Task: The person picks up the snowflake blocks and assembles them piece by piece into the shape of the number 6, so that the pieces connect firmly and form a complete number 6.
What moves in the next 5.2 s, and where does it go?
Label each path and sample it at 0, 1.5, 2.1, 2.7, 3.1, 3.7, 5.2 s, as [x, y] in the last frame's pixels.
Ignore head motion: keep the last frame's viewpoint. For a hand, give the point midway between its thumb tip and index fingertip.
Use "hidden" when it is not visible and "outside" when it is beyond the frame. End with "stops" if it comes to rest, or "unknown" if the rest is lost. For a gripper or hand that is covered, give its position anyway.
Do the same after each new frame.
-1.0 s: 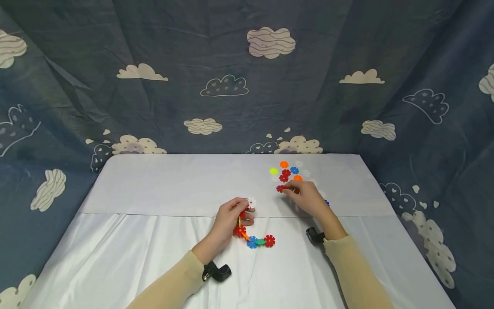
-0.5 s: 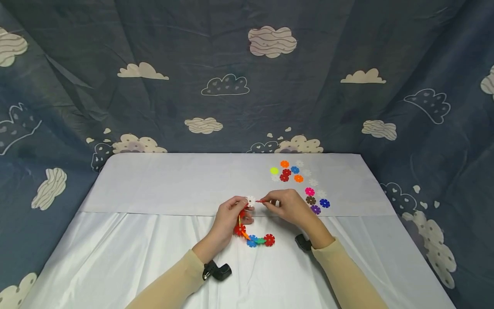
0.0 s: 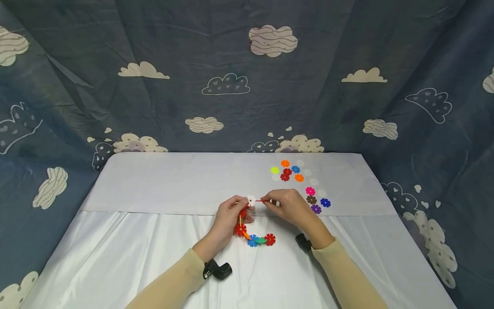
red snowflake block: [285, 178] [285, 178] [285, 178] [285, 178] [285, 179] [286, 180] [261, 205]
right hand: [270, 203] [268, 203] [265, 205] [265, 204] [282, 186] [291, 182] [269, 208]

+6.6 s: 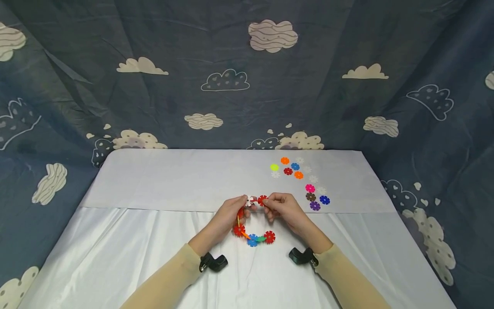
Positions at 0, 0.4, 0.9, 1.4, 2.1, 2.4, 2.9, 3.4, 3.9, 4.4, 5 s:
brown snowflake block: [310, 197] [310, 197] [310, 197] [310, 197] [310, 197] [310, 197] [309, 196] [271, 200] [267, 201] stops
left hand: [259, 202] [261, 205] [263, 197] [267, 201] [268, 201] [267, 200] [265, 198] [265, 194] stops
right hand: [271, 203] [269, 205] [270, 200] [270, 201] [271, 201] [282, 194] [315, 194] [284, 202] [277, 206] [278, 205] [273, 206]

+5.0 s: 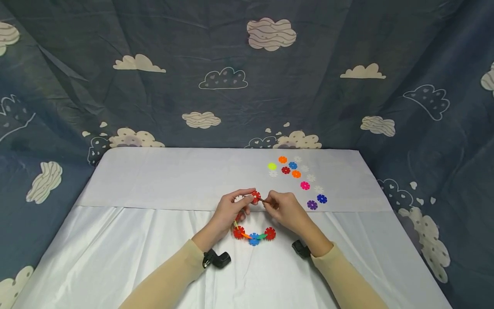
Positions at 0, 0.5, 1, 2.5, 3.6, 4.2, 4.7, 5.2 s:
multicolored snowflake block chain: [244, 230] [243, 229] [244, 231] [261, 235] stops
red snowflake block: [255, 197] [255, 197] [251, 196] [246, 202] [245, 201] [244, 203] [249, 209] [247, 211]
pink snowflake block: [305, 185] [305, 185] [305, 185] [304, 185] [262, 194] [259, 196] stops
right hand: [271, 205] [272, 205] [267, 204] [307, 182] [269, 191] [267, 193] [265, 193] [326, 183]

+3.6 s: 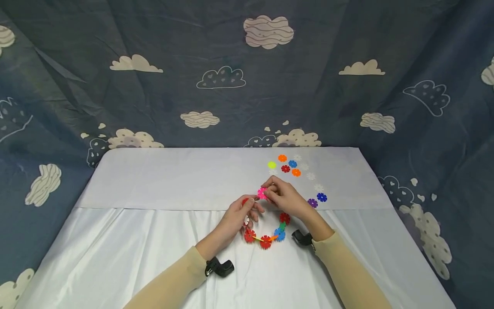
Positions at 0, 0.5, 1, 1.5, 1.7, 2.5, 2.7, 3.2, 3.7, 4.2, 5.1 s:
red snowflake block: [245, 201] [244, 202] [248, 208] [247, 210] [245, 210] [245, 212] [244, 212] [246, 214] [244, 218] stops
pink snowflake block: [262, 193] [258, 195] [258, 196] [255, 198] [254, 197] [254, 199] [254, 199] [253, 199] [246, 198] stops
white snowflake block: [319, 187] [319, 187] [319, 187] [319, 187] [319, 188] [265, 199] [263, 200] [260, 200] [255, 199] stops
dark blue snowflake block: [322, 197] [322, 197] [322, 197] [322, 197] [322, 197] [322, 197] [322, 197] [322, 197] [321, 197] [303, 183] [261, 196]
right hand: [269, 190] [266, 192] [265, 192] [326, 182] [327, 187] [275, 201] [273, 202] [269, 199] [327, 195] [306, 189] [271, 193]

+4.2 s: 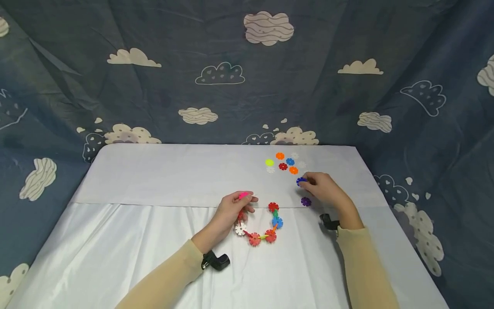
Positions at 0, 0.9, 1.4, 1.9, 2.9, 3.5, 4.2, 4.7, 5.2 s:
multicolored snowflake block chain: [257, 227] [256, 226] [256, 224] [256, 222] [256, 219] [255, 219] [254, 217] [254, 214] [253, 212]
dark blue snowflake block: [301, 181] [259, 194] [258, 194] [255, 192] [254, 189] [254, 190] [251, 189] stops
purple snowflake block: [306, 202] [306, 202] [306, 202] [305, 201] [263, 192] [262, 192] [259, 193] stops
right hand: [304, 187] [268, 191] [266, 192] [314, 202] [270, 196] [269, 195] [275, 193] stops

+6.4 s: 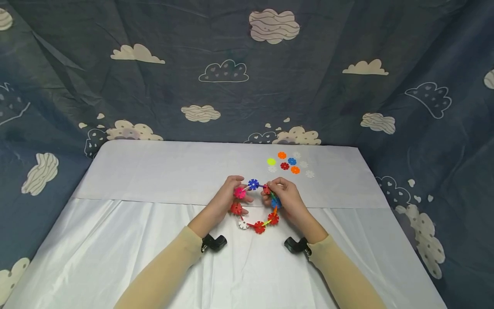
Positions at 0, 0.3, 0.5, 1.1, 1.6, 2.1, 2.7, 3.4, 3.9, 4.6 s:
multicolored snowflake block chain: [255, 208] [256, 202] [256, 201] [253, 200] [254, 201] [253, 197] [251, 200] [242, 219] stops
red snowflake block: [236, 208] [237, 201] [237, 200] [234, 197] [236, 202] [234, 201] [233, 205] [223, 219] stops
pink snowflake block: [240, 193] [242, 184] [243, 183] [241, 181] [242, 188] [238, 186] [232, 184] [226, 198] [227, 199] [231, 201]
white snowflake block: [247, 189] [249, 182] [249, 181] [248, 179] [246, 182] [241, 179] [239, 180] [234, 197] [235, 197] [239, 199]
dark blue snowflake block: [253, 185] [256, 178] [256, 178] [255, 178] [252, 178] [247, 174] [248, 178] [241, 194] [243, 195] [246, 198]
purple snowflake block: [261, 186] [263, 182] [263, 182] [262, 182] [260, 179] [255, 176] [255, 179] [249, 198] [250, 198] [254, 202]
orange snowflake block: [295, 170] [295, 170] [295, 170] [295, 170] [295, 170] [295, 170] [295, 170] [295, 170] [295, 170] [255, 175]
left hand: [252, 181] [252, 184] [252, 181] [250, 177] [252, 179] [247, 177] [250, 181] [243, 197] stops
right hand: [274, 184] [277, 181] [277, 180] [274, 190] [276, 182] [276, 183] [274, 191] [270, 209] [304, 169] [267, 173]

